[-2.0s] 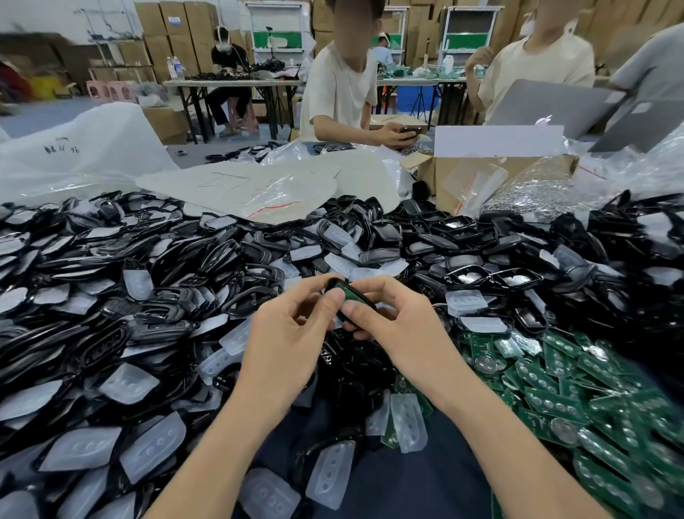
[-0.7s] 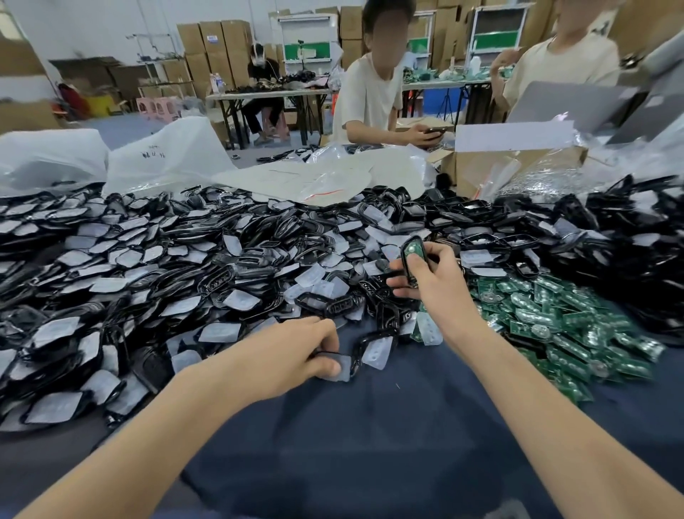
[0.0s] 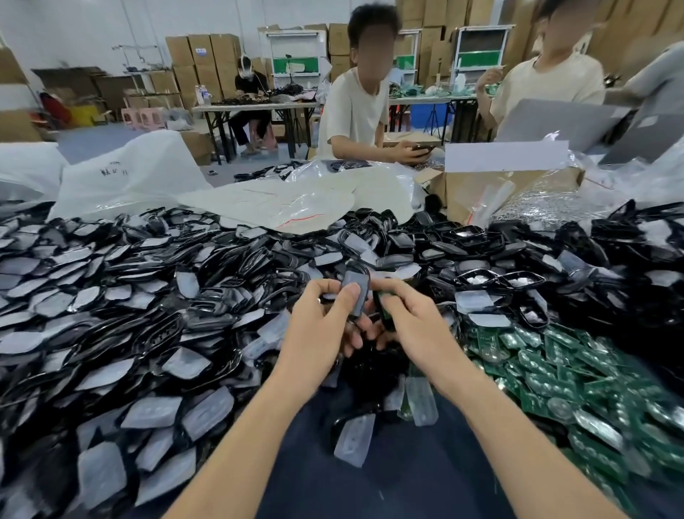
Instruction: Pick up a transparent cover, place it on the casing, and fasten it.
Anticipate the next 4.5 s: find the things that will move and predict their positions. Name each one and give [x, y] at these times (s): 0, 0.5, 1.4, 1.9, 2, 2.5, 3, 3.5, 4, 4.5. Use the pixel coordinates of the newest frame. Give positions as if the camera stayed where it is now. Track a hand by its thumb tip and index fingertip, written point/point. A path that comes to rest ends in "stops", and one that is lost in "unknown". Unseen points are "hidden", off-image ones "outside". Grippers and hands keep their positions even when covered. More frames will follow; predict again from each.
black casing with green circuit board: [383, 306] [381, 306] [379, 305] [372, 295] [369, 298] [382, 297] [377, 306] [371, 309] [371, 304] [373, 292]
black cover with translucent pad: [354, 291] [359, 293] [339, 287] [332, 282] [330, 281] [344, 285] [352, 294] [349, 296] [354, 299] [360, 297]
left hand: [355, 286]/[348, 294] [357, 292]/[350, 297] [342, 289]/[347, 280] [332, 283]/[333, 272] [332, 282]/[332, 268] [349, 289]/[347, 269] [358, 302]/[351, 270] [358, 306]/[352, 272] [360, 310]/[357, 274] [365, 313]/[372, 267]
right hand: [383, 292]/[361, 283] [369, 293]/[362, 313] [368, 310]/[357, 284] [363, 302]/[359, 283] [365, 301]/[361, 282] [374, 293]/[360, 295] [368, 303]/[360, 313] [368, 299]/[351, 315] [367, 297]/[350, 317] [364, 290]/[346, 307]

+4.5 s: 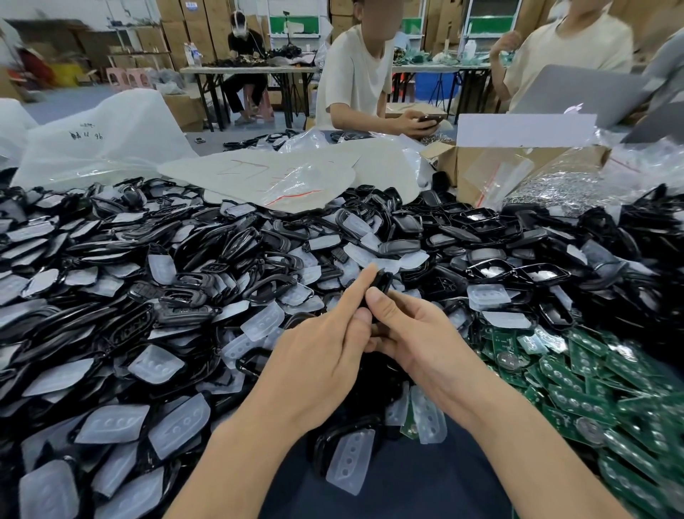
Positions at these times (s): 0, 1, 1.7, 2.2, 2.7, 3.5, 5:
black casing with green circuit board: [378, 289] [380, 287] [384, 289] [376, 295] [374, 295] [363, 285] [374, 292]
black cover with translucent pad: [361, 294] [378, 290] [383, 292] [374, 297] [373, 298] [363, 285] [374, 292]
left hand: [368, 316]/[378, 258] [375, 310]/[371, 285] [350, 290]/[366, 285] [347, 297]/[357, 285] [344, 299]/[357, 290] [348, 290]/[359, 277] [362, 300]/[361, 287]
right hand: [367, 286]/[345, 304] [378, 288]/[361, 266] [376, 304]/[361, 265] [375, 293]/[364, 277] [373, 296]/[365, 280] [396, 272]/[365, 266] [383, 285]/[366, 283]

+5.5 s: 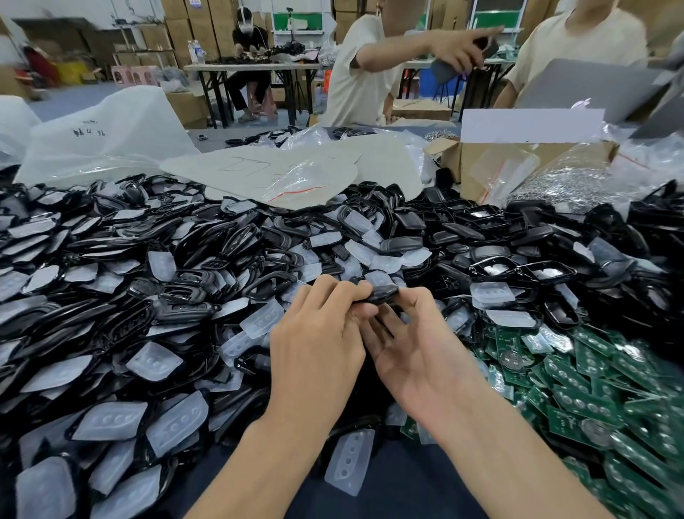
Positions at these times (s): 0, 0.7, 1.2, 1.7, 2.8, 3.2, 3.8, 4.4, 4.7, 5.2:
black casing with green circuit board: [379, 294] [383, 295] [383, 296] [382, 297] [380, 293] [374, 294] [376, 296] [375, 295] [359, 278] [371, 282]
black cover with translucent pad: [379, 294] [383, 295] [383, 296] [382, 297] [380, 293] [374, 294] [376, 296] [375, 295] [359, 278] [371, 282]
left hand: [354, 300]/[367, 290] [372, 306]/[375, 277] [351, 311]/[377, 281] [352, 311]/[376, 281] [382, 307]/[381, 274] [376, 308]/[369, 259] [361, 318]/[374, 272] [359, 317]/[380, 276] [359, 273]/[380, 257] [351, 277]/[350, 261]
right hand: [380, 290]/[370, 289] [384, 289]/[379, 287] [382, 293]/[378, 287] [384, 293]/[374, 284] [387, 291]/[370, 277] [377, 280]/[377, 290] [379, 282]/[375, 290] [379, 284]/[375, 291] [370, 280]/[362, 263] [367, 286]/[365, 265]

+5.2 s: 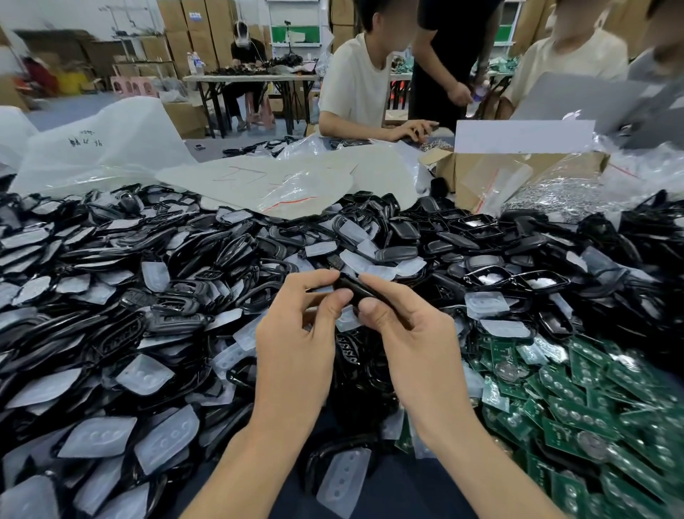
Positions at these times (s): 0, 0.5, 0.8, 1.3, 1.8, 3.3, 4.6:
black casing with green circuit board: [364, 293] [362, 295] [370, 291] [370, 307] [367, 309] [377, 302] [372, 307]
black cover with translucent pad: [364, 293] [362, 295] [370, 291] [370, 307] [367, 309] [377, 302] [372, 307]
left hand: [344, 289]/[342, 273] [355, 290]/[348, 271] [368, 303]/[369, 278] [375, 319]/[382, 279] [360, 321]/[374, 288] [383, 312]/[381, 279] [377, 309]/[376, 284]
right hand: [361, 297]/[358, 276] [375, 293]/[359, 280] [391, 282]/[354, 275] [373, 293]/[366, 265] [380, 302]/[379, 264] [388, 294]/[356, 291] [373, 294]/[351, 271]

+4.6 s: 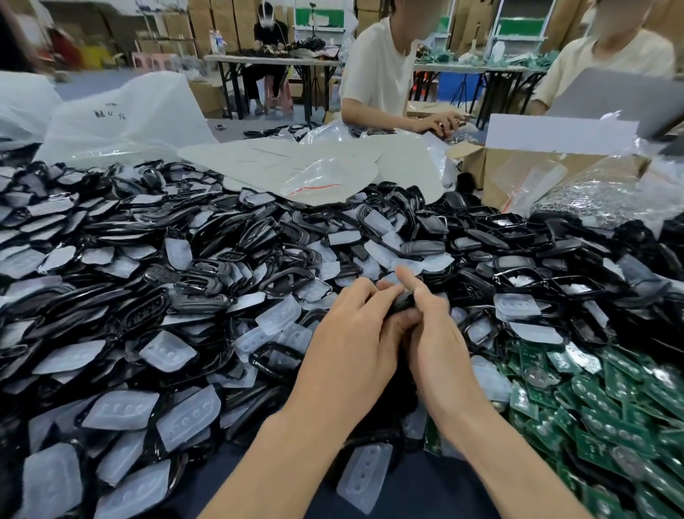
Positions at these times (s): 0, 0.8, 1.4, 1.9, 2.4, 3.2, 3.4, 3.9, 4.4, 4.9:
black casing with green circuit board: [403, 301] [399, 302] [378, 284] [384, 288] [384, 295] [386, 298] [386, 300] [386, 299] [388, 301] [392, 305]
black cover with translucent pad: [403, 301] [399, 302] [378, 284] [384, 288] [384, 295] [386, 298] [386, 300] [386, 299] [388, 301] [392, 305]
left hand: [410, 303]/[407, 278] [392, 309]/[405, 279] [373, 278]/[368, 259] [375, 280]/[375, 265] [374, 284]/[374, 271] [364, 284]/[373, 279] [364, 284]/[375, 279] [362, 287]/[376, 281] [367, 290]/[380, 283] [366, 293]/[382, 283]
right hand: [407, 287]/[383, 262] [414, 295]/[393, 256] [394, 284]/[383, 266] [400, 289]/[387, 275] [395, 288]/[383, 278] [399, 288]/[384, 285] [395, 286]/[383, 287] [402, 288]/[385, 287] [398, 288]/[384, 293] [403, 289]/[387, 293]

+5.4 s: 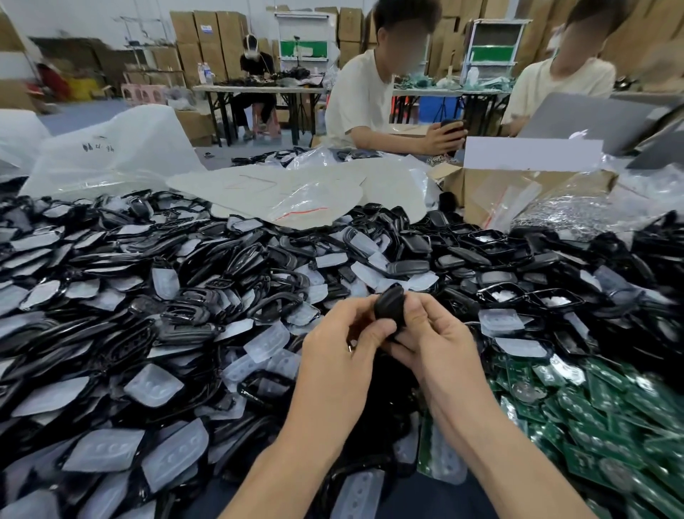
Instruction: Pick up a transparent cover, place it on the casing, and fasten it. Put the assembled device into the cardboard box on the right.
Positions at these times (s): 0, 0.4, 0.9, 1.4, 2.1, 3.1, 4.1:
black casing with green circuit board: [390, 307] [382, 307] [680, 370] hidden hidden hidden hidden
black cover with translucent pad: [390, 307] [382, 307] [680, 370] hidden hidden hidden hidden
left hand: [389, 320]/[397, 308] [371, 324]/[385, 318] [665, 371]/outside unknown
right hand: [409, 295]/[381, 298] [401, 300]/[370, 295] outside/[659, 374] unknown

